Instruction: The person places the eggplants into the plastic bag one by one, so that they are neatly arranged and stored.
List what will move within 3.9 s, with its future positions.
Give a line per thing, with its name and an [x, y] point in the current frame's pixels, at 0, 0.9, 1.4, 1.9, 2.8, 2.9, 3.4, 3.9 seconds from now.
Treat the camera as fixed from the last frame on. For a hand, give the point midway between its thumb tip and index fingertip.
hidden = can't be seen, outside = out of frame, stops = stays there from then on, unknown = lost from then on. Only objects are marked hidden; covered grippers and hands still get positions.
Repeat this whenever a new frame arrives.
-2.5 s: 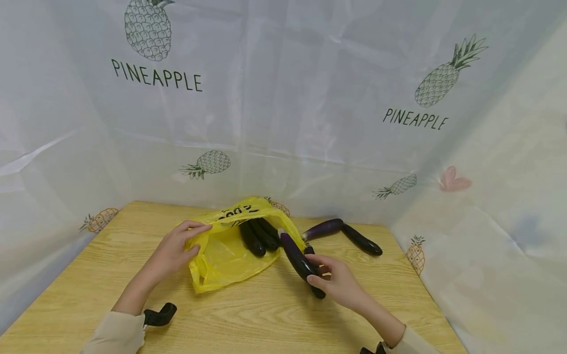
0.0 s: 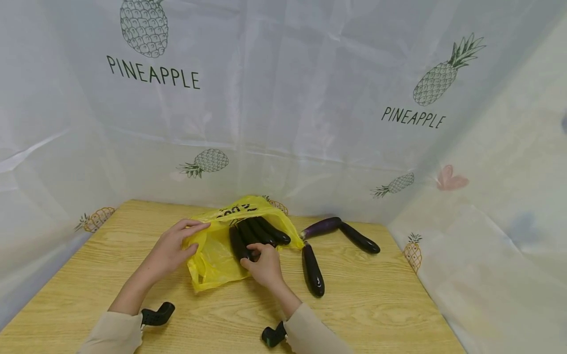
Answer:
right hand: [243, 258] [242, 253] [243, 251] [254, 249] [309, 261] [311, 264] [316, 272] [316, 279]

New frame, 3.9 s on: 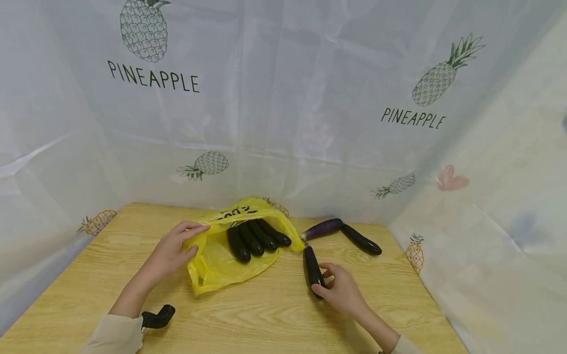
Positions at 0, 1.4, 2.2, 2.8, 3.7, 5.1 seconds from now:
dark purple eggplant: [314, 273] [317, 271] [319, 261] [298, 259] [258, 252] [230, 255]
right hand: [316, 281] [324, 282] [328, 275] [306, 275] [266, 267] [234, 267]

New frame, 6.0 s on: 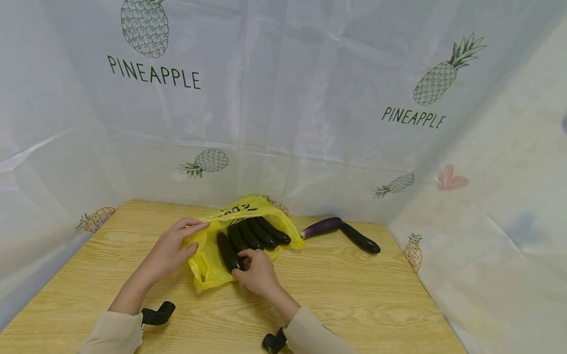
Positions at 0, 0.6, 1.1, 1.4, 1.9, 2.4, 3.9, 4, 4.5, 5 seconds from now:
right hand: [234, 267] [229, 260] [229, 259] [228, 258] [229, 257] [233, 259] [366, 235] [368, 236] [372, 243] [373, 243]

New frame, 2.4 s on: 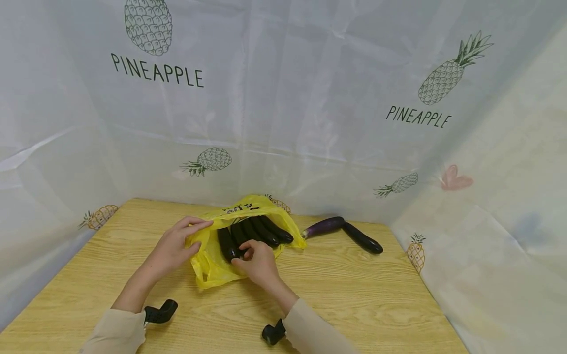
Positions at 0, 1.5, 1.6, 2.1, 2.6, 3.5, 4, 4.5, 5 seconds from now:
dark purple eggplant: [363, 238] [363, 238] [363, 238] [363, 238] [363, 239] [363, 243] [366, 251] [347, 257] [334, 251]
right hand: [235, 258] [369, 235] [371, 236] [374, 243] [376, 243] [379, 250] [382, 261] [365, 266] [350, 260]

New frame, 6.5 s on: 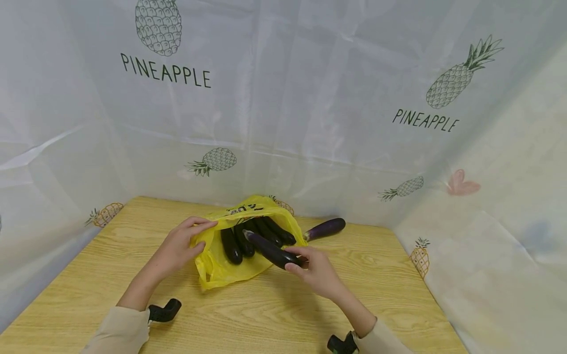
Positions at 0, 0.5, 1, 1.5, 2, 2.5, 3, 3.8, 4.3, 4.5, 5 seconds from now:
dark purple eggplant: [272, 252] [251, 249] [239, 250] [226, 251] [221, 255] stops
right hand: [285, 262] [261, 259] [245, 260] [231, 261] [223, 266] [227, 270] [223, 263] [231, 259] [282, 245] [306, 237] [333, 224]

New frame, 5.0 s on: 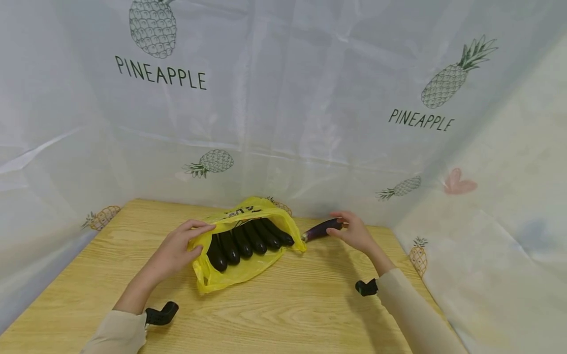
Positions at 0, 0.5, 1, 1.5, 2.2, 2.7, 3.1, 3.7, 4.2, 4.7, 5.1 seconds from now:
purple eggplant with pale stem: [323, 228] [324, 228] [324, 228] [325, 231] [325, 234] [324, 235] [325, 236] [330, 231] [319, 231] [287, 254] [263, 262]
right hand: [330, 224] [333, 224] [332, 226] [334, 231] [341, 238] [341, 241] [341, 244] [346, 243] [336, 245] [306, 267] [281, 276]

